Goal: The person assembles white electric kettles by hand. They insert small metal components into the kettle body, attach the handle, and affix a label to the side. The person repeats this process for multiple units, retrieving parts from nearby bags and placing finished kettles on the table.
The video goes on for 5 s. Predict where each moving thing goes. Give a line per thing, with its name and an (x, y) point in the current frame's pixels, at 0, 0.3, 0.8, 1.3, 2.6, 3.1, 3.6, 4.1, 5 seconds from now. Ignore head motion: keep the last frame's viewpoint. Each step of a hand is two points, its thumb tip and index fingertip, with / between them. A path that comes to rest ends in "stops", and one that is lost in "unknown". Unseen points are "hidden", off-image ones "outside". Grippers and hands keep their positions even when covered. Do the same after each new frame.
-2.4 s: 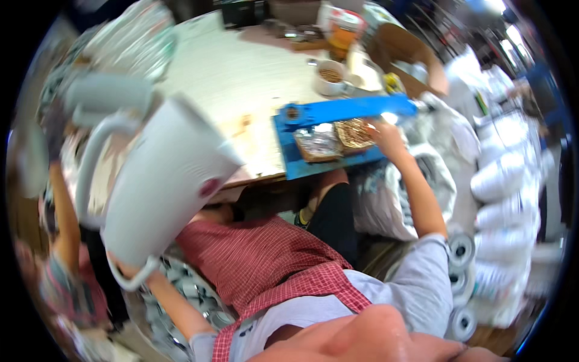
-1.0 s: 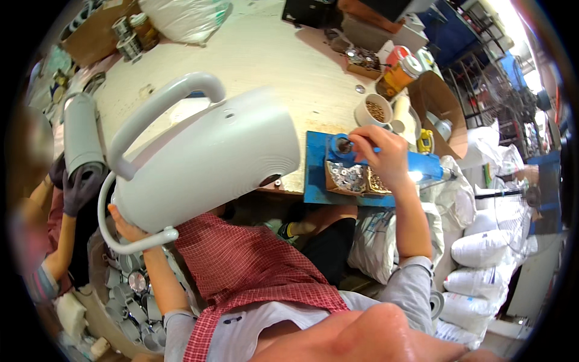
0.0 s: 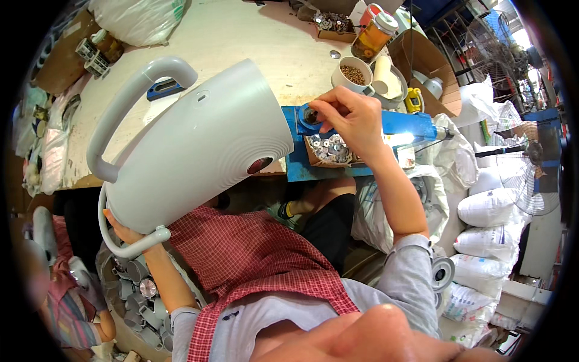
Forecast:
white kettle body: (199, 154) (195, 163) (201, 159) (219, 153) (237, 138) (267, 126) (260, 136) (263, 132) (265, 138)
small silver washer: hidden hidden (334, 145) (339, 94) hidden hidden hidden hidden hidden
left hand: (105, 211)/(116, 190) (105, 225)/(112, 205) (110, 218)/(118, 200) (116, 205)/(130, 187) (118, 178)/(136, 162) (141, 151)/(159, 132) (146, 153)/(169, 157) (143, 145)/(165, 156) (140, 141)/(158, 138)
right hand: (313, 105)/(321, 104) (337, 142)/(339, 131) (338, 155)/(337, 151) (344, 102)/(342, 92) (359, 126)/(358, 109) (358, 143)/(364, 117) (360, 90)/(372, 47) (325, 98)/(321, 62) (320, 101)/(318, 75)

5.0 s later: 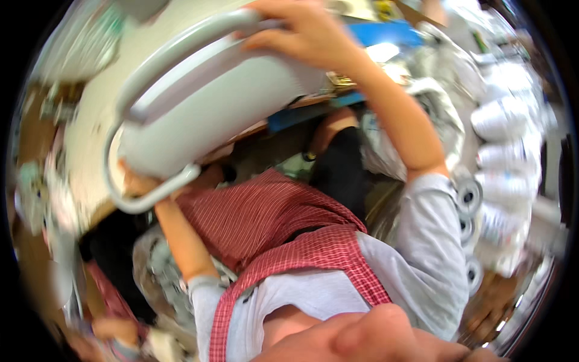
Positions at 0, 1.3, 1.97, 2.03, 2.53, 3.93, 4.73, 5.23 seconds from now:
white kettle body: (222, 104) (207, 177) (155, 263) (156, 267) (171, 260) (189, 248) (188, 254) (68, 210)
round grey kettle base: hidden (372, 113) (185, 171) (178, 184) (197, 172) (269, 252) (273, 254) (119, 190)
small label sticker: hidden hidden hidden hidden hidden (242, 263) (231, 276) hidden
left hand: (119, 161)/(135, 150) (142, 247)/(143, 230) (153, 315)/(150, 295) (151, 312)/(149, 293) (155, 314)/(156, 300) (115, 250)/(123, 239) (114, 249)/(121, 238) (23, 235)/(30, 237)
right hand: (246, 43)/(235, 20) (388, 161)/(403, 113) (221, 228)/(193, 164) (218, 237)/(184, 175) (182, 170)/(187, 156) (235, 254)/(214, 248) (250, 273)/(204, 263) unknown

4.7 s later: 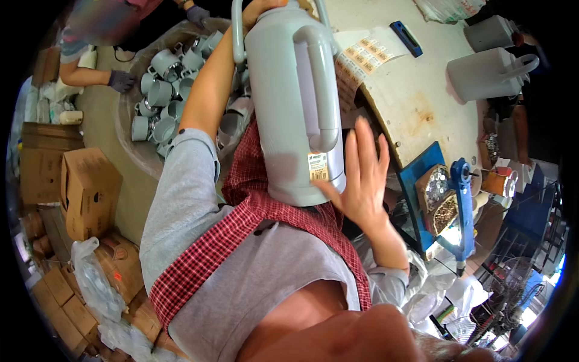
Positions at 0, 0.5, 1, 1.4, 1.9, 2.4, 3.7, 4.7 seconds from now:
white kettle body: (294, 100) outside outside outside outside outside hidden hidden
white kettle body: (484, 74) (484, 74) (482, 60) (352, 137) (346, 155) (349, 157) (337, 141) (362, 96)
round grey kettle base: (303, 195) (351, 25) outside hidden hidden hidden hidden hidden
right hand: (317, 186)/(343, 141) (505, 76)/(526, 77) unknown

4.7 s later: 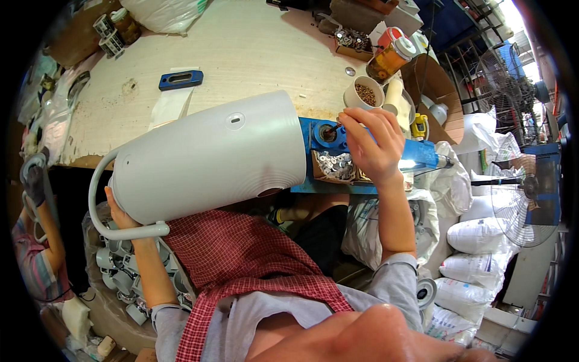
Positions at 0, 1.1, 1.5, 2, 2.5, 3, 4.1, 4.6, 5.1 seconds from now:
white kettle body: (213, 158) (222, 143) (339, 137) (359, 137) (331, 140) (322, 137) (356, 146) (342, 141) (331, 139)
grey kettle side handle: hidden hidden hidden hidden hidden (408, 210) (386, 103) (358, 122) (356, 122)
left hand: (105, 191)/(123, 176) (113, 173)/(131, 159) (210, 140)/(227, 144) (264, 146)/(273, 143) (226, 137)/(234, 137) (222, 130)/(231, 118) (290, 142)/(291, 141) (295, 144)/(294, 132) (298, 147)/(294, 141)
right hand: (352, 126)/(347, 116) (341, 134)/(351, 118) (412, 174)/(409, 165) (422, 176)/(420, 167) (403, 196)/(409, 190) (415, 216)/(420, 210) (387, 110)/(386, 90) (364, 132)/(356, 111) (362, 132)/(354, 110)

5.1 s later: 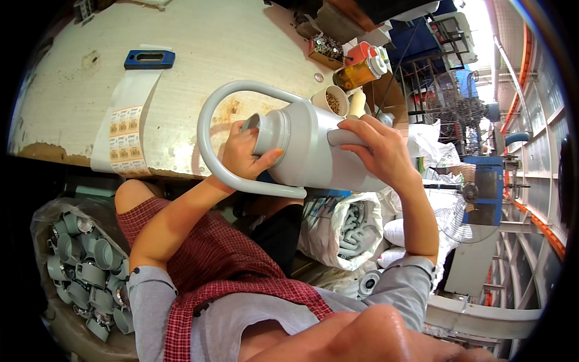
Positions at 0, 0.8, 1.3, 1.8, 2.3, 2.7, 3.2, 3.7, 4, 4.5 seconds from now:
white kettle body: (317, 149) (312, 147) (179, 151) (185, 146) (183, 150) (178, 162) (184, 160) (199, 159) (258, 152) (241, 149)
grey kettle side handle: (344, 138) (355, 114) (141, 66) (136, 69) (132, 73) (127, 85) (138, 88) (156, 86) (234, 94) (240, 96)
small brass rivet: hidden hidden hidden (332, 150) (308, 135) (316, 131) (316, 131) hidden hidden hidden
small silver washer: hidden hidden hidden hidden hidden hidden (339, 158) (328, 137) hidden hidden
left hand: (281, 153)/(273, 145) (204, 116)/(217, 123) (64, 190)/(81, 171) (68, 192)/(87, 173) (68, 199)/(84, 177) (65, 210)/(83, 191) (73, 203)/(90, 186) (76, 193)/(95, 173) (106, 159)/(132, 139) (122, 145)/(142, 142)
right hand: (347, 146)/(346, 127) (322, 126)/(334, 103) (324, 166)/(324, 160) (333, 148)/(335, 146) (314, 136)/(322, 137) (306, 162)/(305, 158) (335, 160)/(341, 157) (330, 145)/(343, 135) (340, 169)/(346, 165) (351, 166)/(363, 151)

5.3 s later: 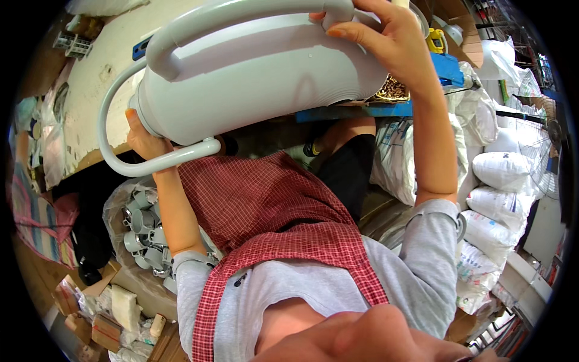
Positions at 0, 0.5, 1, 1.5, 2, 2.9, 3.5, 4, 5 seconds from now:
white kettle body: (258, 77) (235, 81) (183, 58) (172, 127) (176, 167) (148, 259) (164, 204) (153, 226) (151, 260)
round grey kettle base: hidden hidden hidden (429, 295) (233, 160) (159, 209) (226, 114) (206, 156) (211, 236)
grey kettle side handle: (240, 14) (195, 11) (122, 16) (98, 96) (107, 159) (101, 226) (129, 217) (117, 205) (173, 282)
left hand: (128, 111)/(153, 108) (146, 90)/(161, 89) (164, 83)/(175, 80) (110, 165)/(115, 151) (124, 242)/(127, 220) (138, 299)/(136, 281) (134, 293)/(127, 273) (129, 285)/(124, 265) (89, 302)/(87, 278)
right hand: (339, 33)/outside (301, 30)/(299, 7) (472, 230)/(484, 228) (444, 289)/(455, 282) (260, 211)/(253, 156) (208, 262)/(179, 202) (225, 88)/(164, 53) (211, 105)/(173, 70) (154, 92)/(152, 80)

